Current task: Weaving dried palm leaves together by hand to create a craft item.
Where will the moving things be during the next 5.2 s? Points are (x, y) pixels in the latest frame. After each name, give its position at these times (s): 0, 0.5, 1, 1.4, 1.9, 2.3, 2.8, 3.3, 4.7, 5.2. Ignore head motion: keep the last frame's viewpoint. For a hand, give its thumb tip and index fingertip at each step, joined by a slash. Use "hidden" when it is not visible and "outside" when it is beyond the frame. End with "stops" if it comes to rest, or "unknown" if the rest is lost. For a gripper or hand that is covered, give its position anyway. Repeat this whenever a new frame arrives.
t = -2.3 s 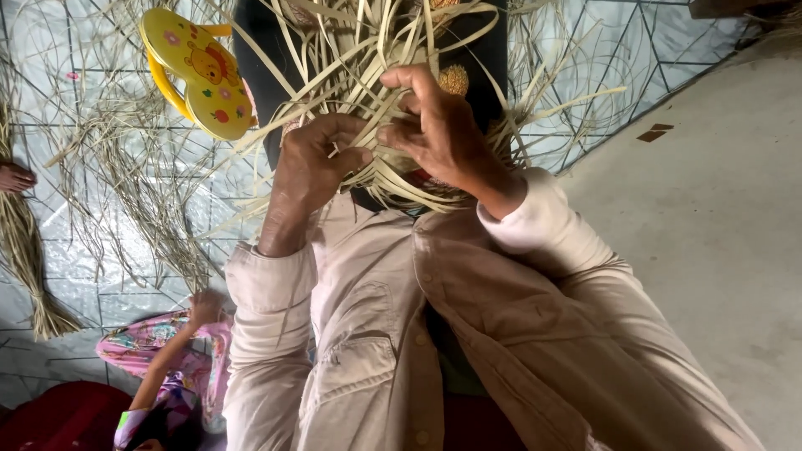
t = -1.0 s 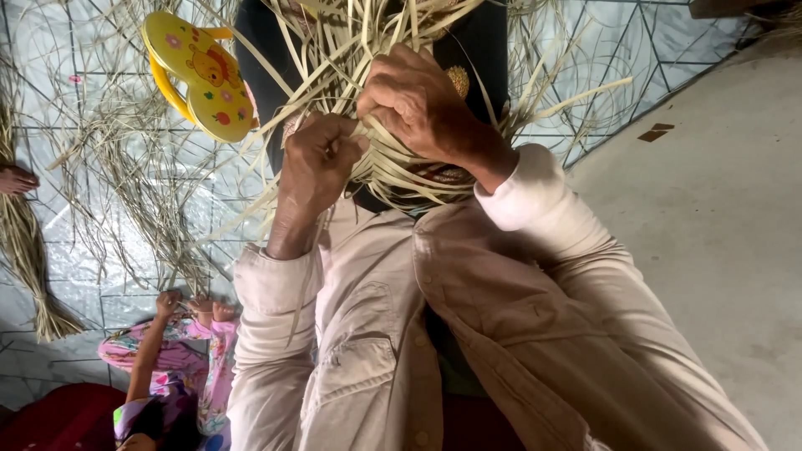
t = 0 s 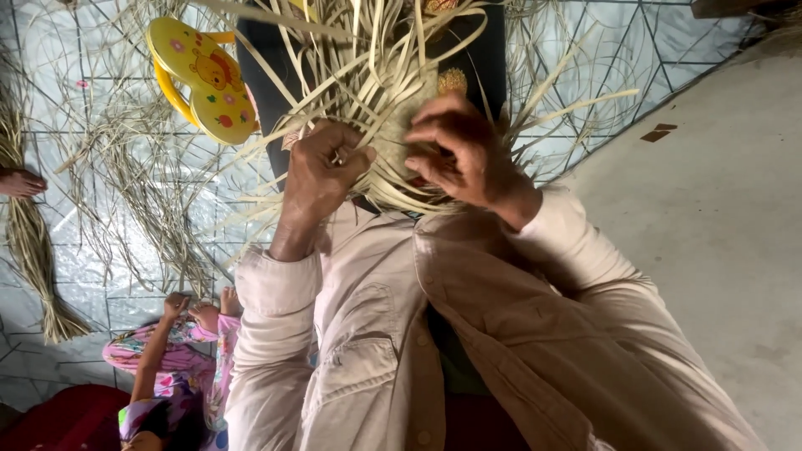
left hand: (370, 154)/(365, 152) (373, 179)/(362, 176) (371, 182)/(366, 175) (359, 182)/(359, 173) (356, 182)/(353, 174) (361, 182)/(356, 170) (357, 179)/(346, 191) (351, 175)/(342, 187) (349, 155)/(355, 157) (348, 158)/(356, 154)
right hand: (407, 156)/(409, 145) (411, 173)/(407, 174) (405, 144)/(398, 136) (368, 129)/(372, 113) (391, 120)/(405, 120) (383, 168)/(392, 169) (354, 155)/(364, 148) (333, 142)/(333, 143) (420, 161)/(416, 151) (381, 163)/(408, 158)

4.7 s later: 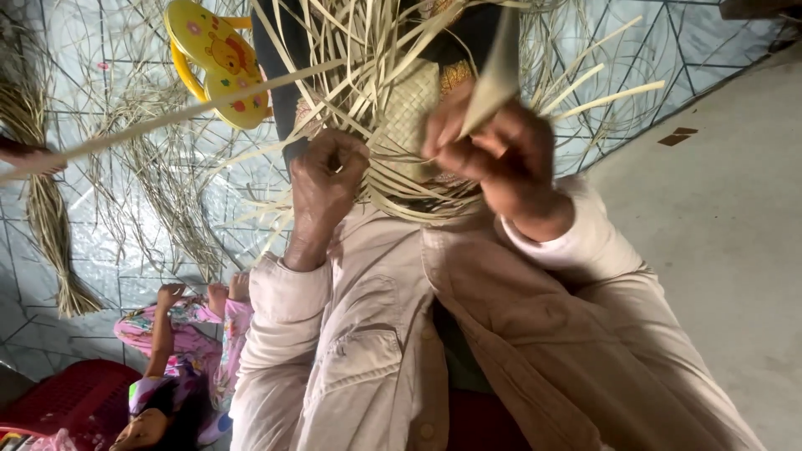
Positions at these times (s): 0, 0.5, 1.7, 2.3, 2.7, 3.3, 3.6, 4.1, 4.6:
left hand: (358, 152)/(364, 154) (357, 154)/(365, 151) (377, 156)/(372, 162) (378, 137)/(377, 151) (381, 142)/(371, 160) (379, 143)/(372, 145) (382, 152)/(374, 149) (381, 149)/(369, 161) (383, 144)/(369, 159)
right hand: (427, 159)/(424, 148) (389, 161)/(417, 156) (366, 129)/(386, 128) (422, 165)/(427, 160) (404, 145)/(420, 147) (378, 128)/(384, 141) (386, 149)/(407, 136) (380, 119)/(397, 113) (389, 131)/(404, 118)

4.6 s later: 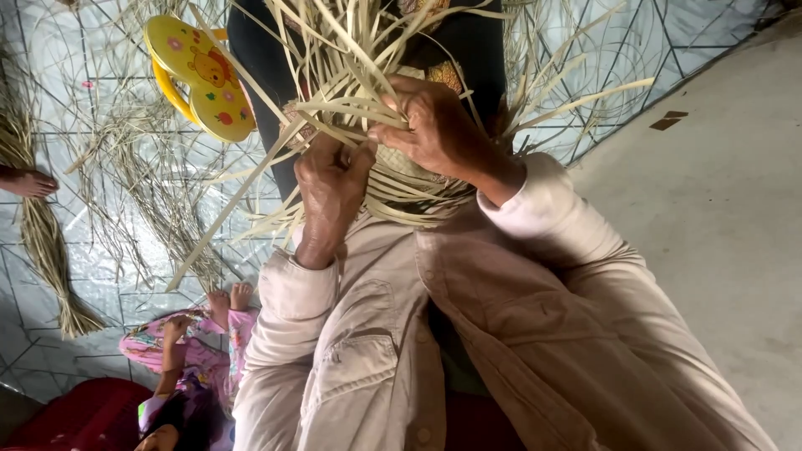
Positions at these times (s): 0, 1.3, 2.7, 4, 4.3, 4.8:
partly woven palm leaf basket with loose strands: (388, 123) (389, 118) (399, 106) outside (388, 13) (395, 38)
left hand: (368, 146)/(355, 162) (362, 133)/(372, 134) (179, 66)/(219, 56) (411, 42)/(383, 58) (409, 110)/(391, 107) (439, 118)/(416, 126)
right hand: (373, 132)/(387, 118) (620, 71)/(631, 44) (422, 189)/(429, 127) (382, 165)/(391, 102) (385, 197)/(387, 140) (410, 204)/(408, 151)

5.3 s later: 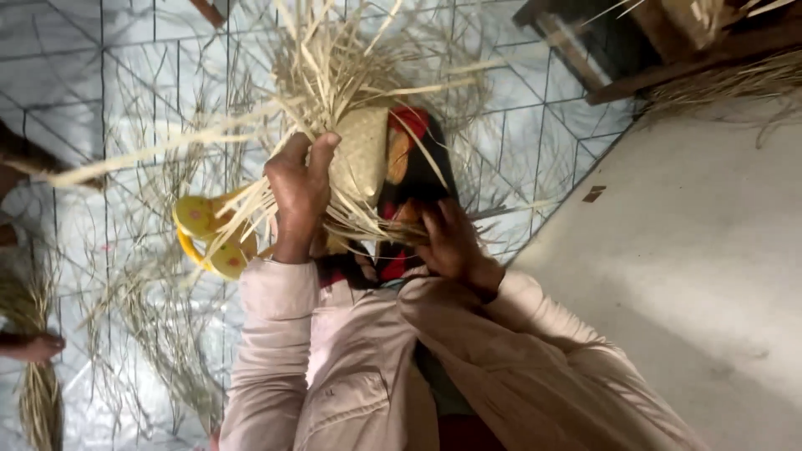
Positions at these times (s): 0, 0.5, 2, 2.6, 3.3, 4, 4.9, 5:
partly woven palm leaf basket with loose strands: (353, 150) (344, 151) (322, 126) (316, 113) (294, 104) (351, 128) (342, 149) (336, 154)
left hand: (335, 135)/(321, 163) (337, 129)/(319, 149) (269, 116)/(283, 121) (269, 114)/(270, 111) (238, 118)/(248, 106) (314, 145)/(317, 154) (308, 163)/(310, 172) (307, 169)/(313, 177)
right hand: (414, 250)/(415, 210) (401, 260)/(393, 239) (399, 247)/(398, 177) (356, 176)/(354, 130) (353, 242)/(351, 192) (358, 257)/(362, 189) (467, 214)/(471, 177) (473, 222)/(478, 158)

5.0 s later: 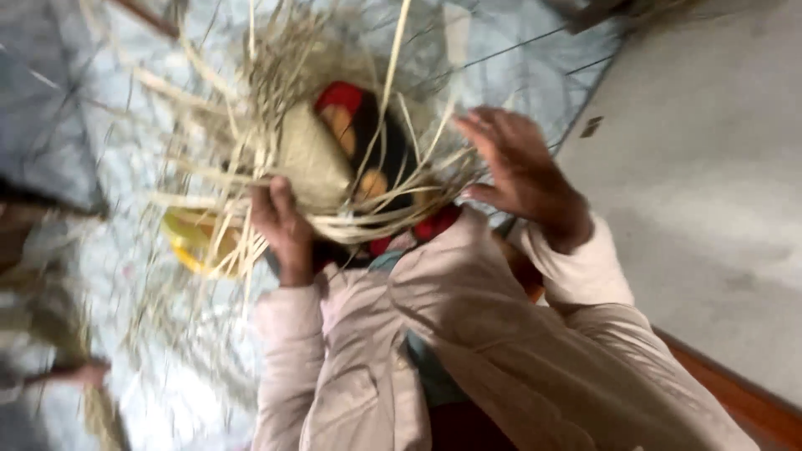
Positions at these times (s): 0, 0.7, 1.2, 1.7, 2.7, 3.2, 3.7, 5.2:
partly woven palm leaf basket with loose strands: (305, 159) (330, 187) (336, 190) (336, 202) (329, 202) (338, 206) stops
left hand: (278, 183)/(288, 187) (337, 207)/(333, 225) (345, 191)/(342, 213) (327, 221)/(323, 230) (322, 221)/(325, 226) (322, 233)/(326, 229) (328, 229)/(330, 227) (336, 217)/(334, 230)
right hand: (458, 199)/(448, 131) (349, 197)/(347, 193) (338, 202)/(352, 205) (309, 294)/(307, 295) (357, 200)/(355, 170) (337, 219)/(327, 205) (300, 203)/(307, 202) (320, 206)/(317, 207)

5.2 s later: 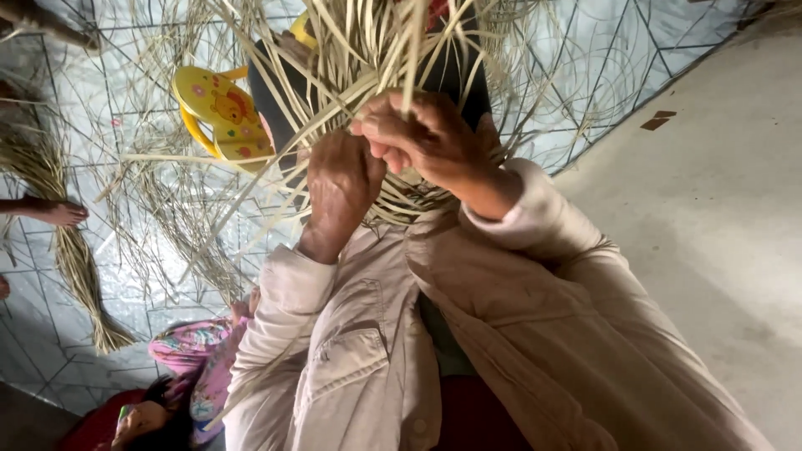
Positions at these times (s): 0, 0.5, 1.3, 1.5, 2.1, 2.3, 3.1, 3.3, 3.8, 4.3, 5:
left hand: (375, 143)/(367, 158) (367, 147)/(363, 165) (358, 146)/(366, 147) (370, 140)/(370, 139) (371, 141)/(371, 145) (377, 148)/(377, 149) (388, 141)/(373, 161) (377, 147)/(376, 146) (375, 150)/(366, 158) (375, 142)/(368, 150) (346, 126)/(354, 135)
right hand: (367, 127)/(362, 128) (370, 125)/(380, 116) (421, 141)/(420, 150) (399, 162)/(407, 153) (394, 151)/(397, 134) (385, 159)/(399, 154) (389, 126)/(392, 143) (398, 127)/(409, 133) (386, 124)/(399, 116) (387, 132)/(384, 99) (394, 170)/(398, 170)

